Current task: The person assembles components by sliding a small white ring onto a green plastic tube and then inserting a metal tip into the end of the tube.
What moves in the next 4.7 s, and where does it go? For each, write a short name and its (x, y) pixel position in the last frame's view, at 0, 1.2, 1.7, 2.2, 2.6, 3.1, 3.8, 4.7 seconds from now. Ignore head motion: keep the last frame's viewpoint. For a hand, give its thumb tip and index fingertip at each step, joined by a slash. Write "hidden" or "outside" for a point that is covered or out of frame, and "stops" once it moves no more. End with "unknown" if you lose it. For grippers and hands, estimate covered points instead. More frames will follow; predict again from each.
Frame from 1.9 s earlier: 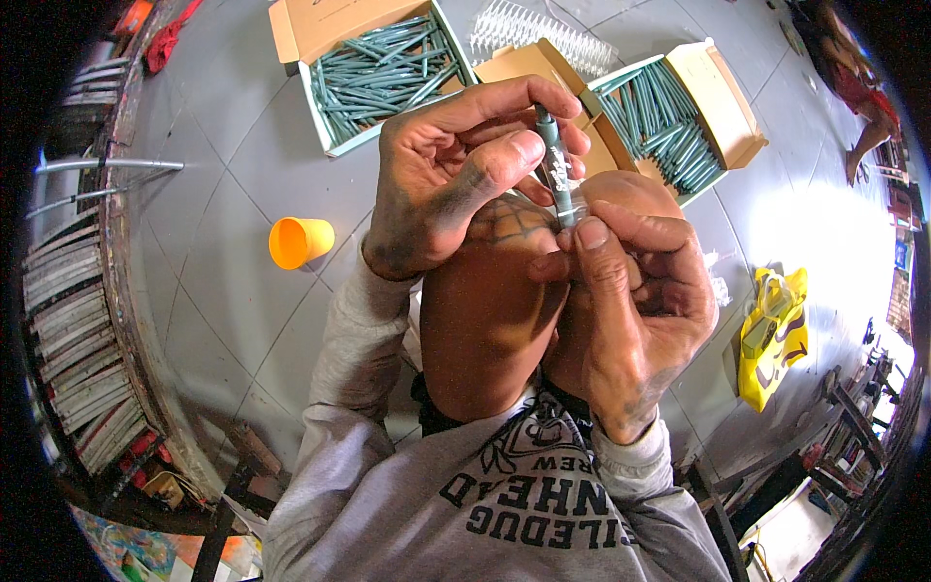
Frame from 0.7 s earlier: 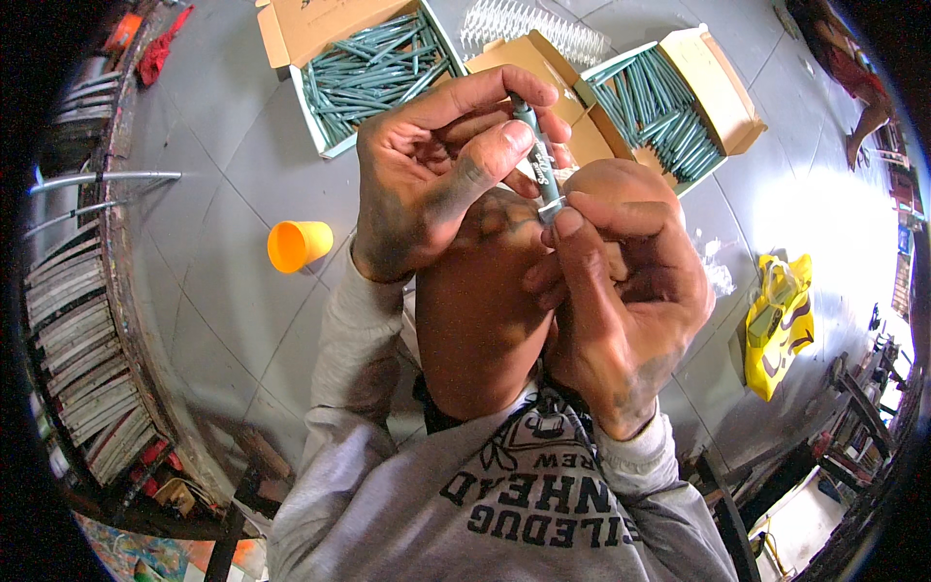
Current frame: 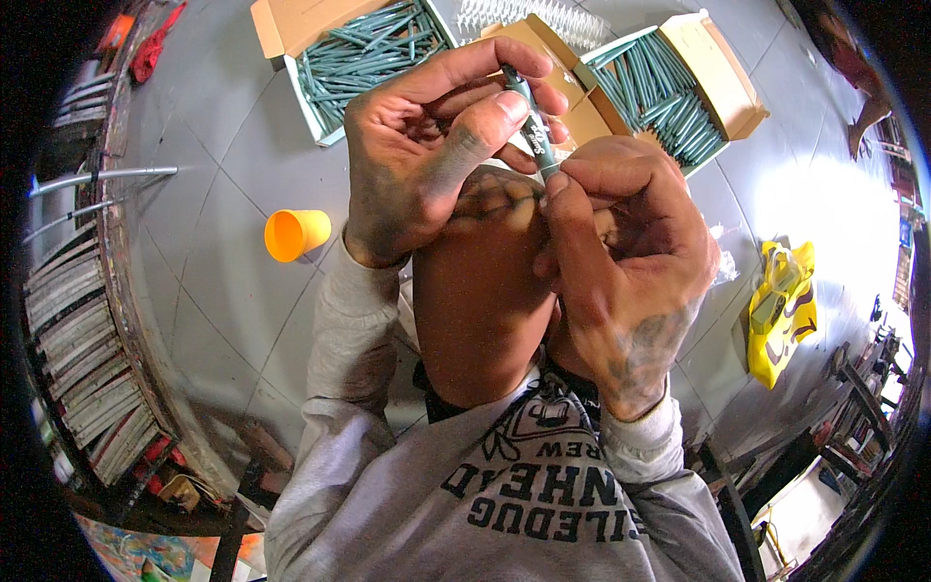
clear sticker with white lettering: (541, 145) (525, 139) (526, 135) (538, 148) (532, 149) (576, 149) (537, 152) (539, 153)
left hand: (513, 94)/(541, 68) (505, 96)/(529, 63) (506, 106)/(527, 61) (514, 119)/(544, 65) (500, 101)/(547, 81) (469, 61)/(541, 78) (473, 86)/(538, 83) (506, 101)/(550, 84)
right hand: (578, 187)/(580, 183) (563, 177)/(572, 173) (566, 179)/(569, 165) (575, 185)/(567, 179) (565, 188)/(563, 174) (583, 221)/(591, 202) (571, 194)/(559, 199) (564, 189)/(557, 189)

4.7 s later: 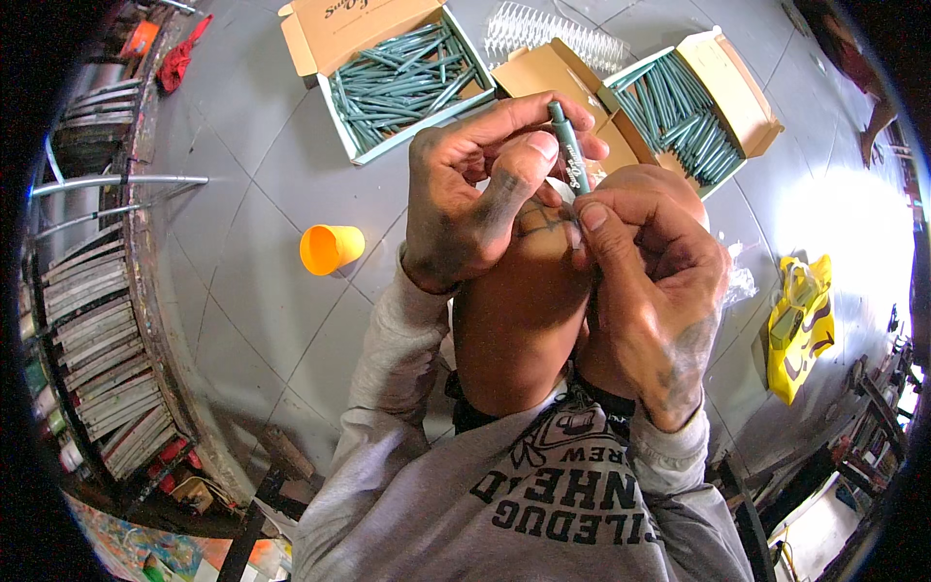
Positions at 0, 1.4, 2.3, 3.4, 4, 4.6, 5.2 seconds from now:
clear sticker with white lettering: (573, 180) (577, 162) (575, 166) hidden hidden hidden hidden
left hand: (546, 135)/(582, 117) (556, 124)/(585, 125) (557, 128)/(584, 121) (575, 166)/(577, 123) (566, 152)/(571, 142) (558, 139)/(567, 141) (571, 178)/(574, 123)
right hand: (595, 213)/(588, 213) (593, 193)/(599, 211) (599, 190)/(606, 215) (592, 219)/(608, 238) (584, 216)/(592, 242) (584, 206)/(604, 232) (588, 210)/(610, 230)

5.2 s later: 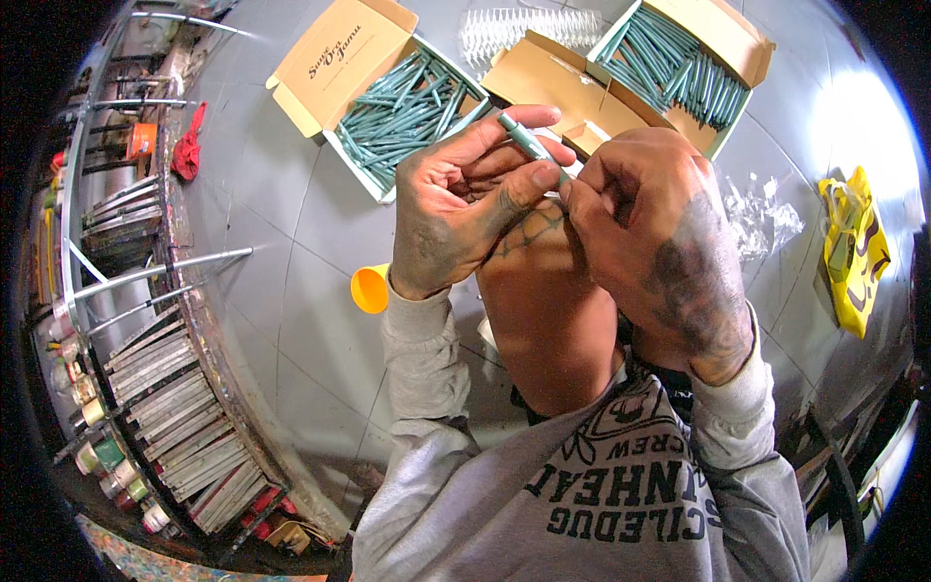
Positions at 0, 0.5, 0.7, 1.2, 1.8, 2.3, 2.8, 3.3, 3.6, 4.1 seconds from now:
green plastic pen: (543, 156) (548, 163) (543, 166) (529, 178) (473, 178) (311, 111) (413, 108) (428, 109) (433, 105) (439, 91)
clear sticker with white lettering: hidden (565, 185) (562, 187) (559, 200) (510, 186) hidden hidden hidden hidden hidden
left hand: (553, 169)/(544, 115) (554, 168)/(537, 118) (545, 165)/(532, 121) (524, 176)/(518, 146) (466, 176)/(452, 149) (382, 95)/(411, 75) (462, 81)/(506, 78) (445, 90)/(488, 71) (466, 81)/(498, 62) (513, 71)/(523, 65)
right hand: (581, 194)/(609, 208) (598, 199)/(609, 205) (600, 202)/(615, 210) (597, 212)/(610, 237) (547, 190)/(575, 197) (421, 97)/(520, 96) (560, 120)/(593, 123) (561, 110)/(598, 125) (567, 109)/(586, 118) (566, 98)/(601, 109)

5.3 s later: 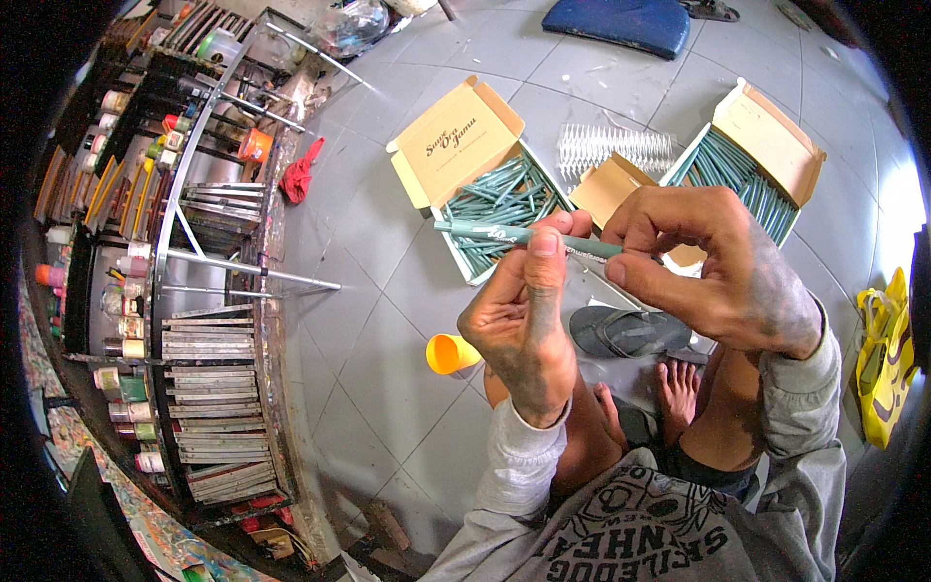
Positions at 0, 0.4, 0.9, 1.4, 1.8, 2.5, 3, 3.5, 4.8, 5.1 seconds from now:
green plastic pen: (529, 237) (524, 239) (520, 235) (512, 246) (513, 244) (502, 255) (511, 282) (544, 305) (513, 241) (509, 241)
clear sticker with white lettering: hidden hidden hidden (535, 259) (537, 256) (551, 262) (579, 260) hidden (502, 252) (508, 253)
left hand: (547, 238)/(563, 218) (543, 236)/(556, 216) (556, 242)/(567, 225) (530, 245)/(546, 224) (524, 250)/(536, 227) (532, 248)/(530, 227) (556, 258)/(545, 238) (579, 270)/(554, 241) (494, 263)/(522, 226) (491, 261)/(526, 226)
right hand: (626, 271)/(635, 265) (619, 268)/(641, 274) (613, 262)/(634, 270) (624, 272)/(648, 278) (636, 269)/(660, 278) (631, 238)/(653, 224) (602, 272)/(608, 260) (612, 264)/(617, 265) (611, 293)/(585, 247) (624, 286)/(607, 260)

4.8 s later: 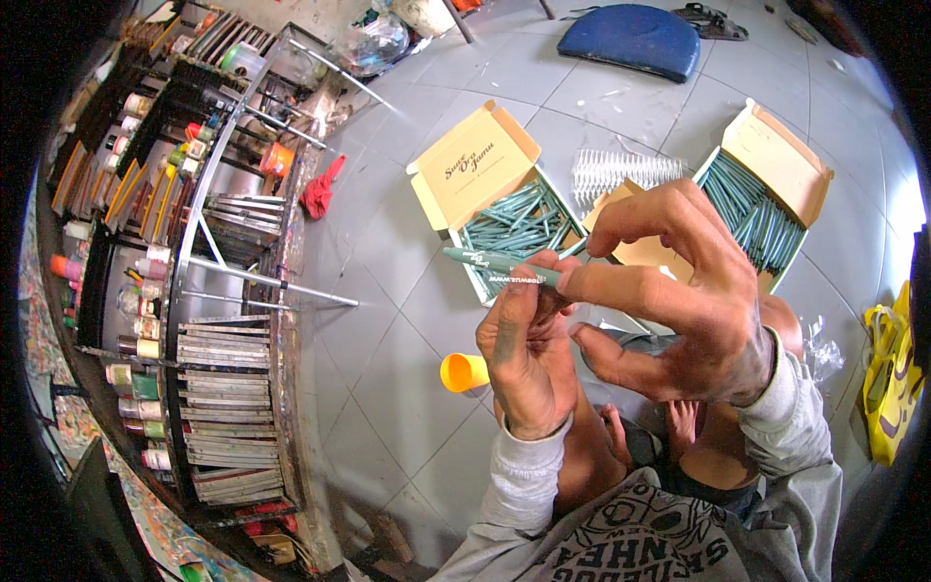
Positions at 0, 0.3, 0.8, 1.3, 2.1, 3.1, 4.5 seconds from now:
green plastic pen: (521, 271) (517, 270) (513, 273) (510, 275) (496, 277) (571, 292) (555, 291)
clear sticker with white lettering: (512, 279) (517, 281) (523, 282) (530, 284) (532, 293) (568, 298) (560, 298)
left hand: (504, 290)/(531, 256) (501, 288)/(534, 256) (500, 283)/(530, 253) (493, 283)/(518, 252) (499, 291)/(523, 260) (548, 293)/(583, 292) (539, 296)/(567, 286)
right hand: (609, 320)/(582, 279) (621, 312)/(603, 290) (633, 315)/(612, 294) (640, 315)/(615, 292) (600, 315)/(569, 284) (588, 290)/(583, 273) (629, 346)/(616, 321)

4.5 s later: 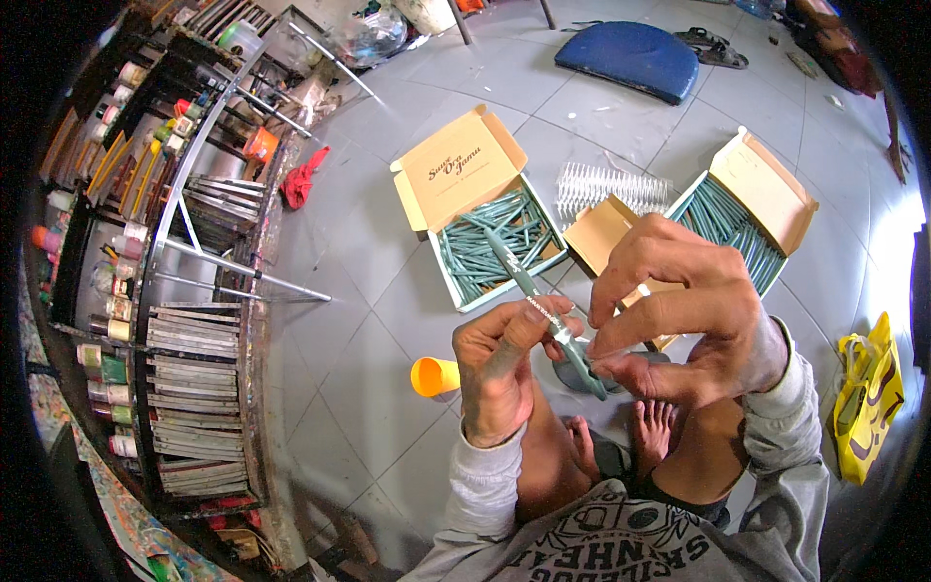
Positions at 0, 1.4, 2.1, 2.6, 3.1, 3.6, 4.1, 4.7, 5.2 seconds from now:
green plastic pen: (544, 308) (536, 302) (531, 303) (519, 298) (518, 278) (527, 291) (552, 273) (563, 261) (510, 248)
left hand: (527, 311)/(554, 303) (519, 300)/(536, 290) (509, 295)/(529, 286) (502, 298)/(522, 283) (552, 304)/(560, 277) (555, 319)/(575, 305) (574, 293)/(587, 298) (584, 275)/(591, 267) (541, 253)/(529, 234)
right hand: (616, 368)/(606, 343) (632, 401)/(617, 387) (633, 410)/(623, 403) (648, 426)/(646, 416) (582, 316)/(579, 323) (606, 367)/(596, 370) (615, 367)/(591, 368) (609, 387)/(575, 326) (589, 323)/(605, 283)

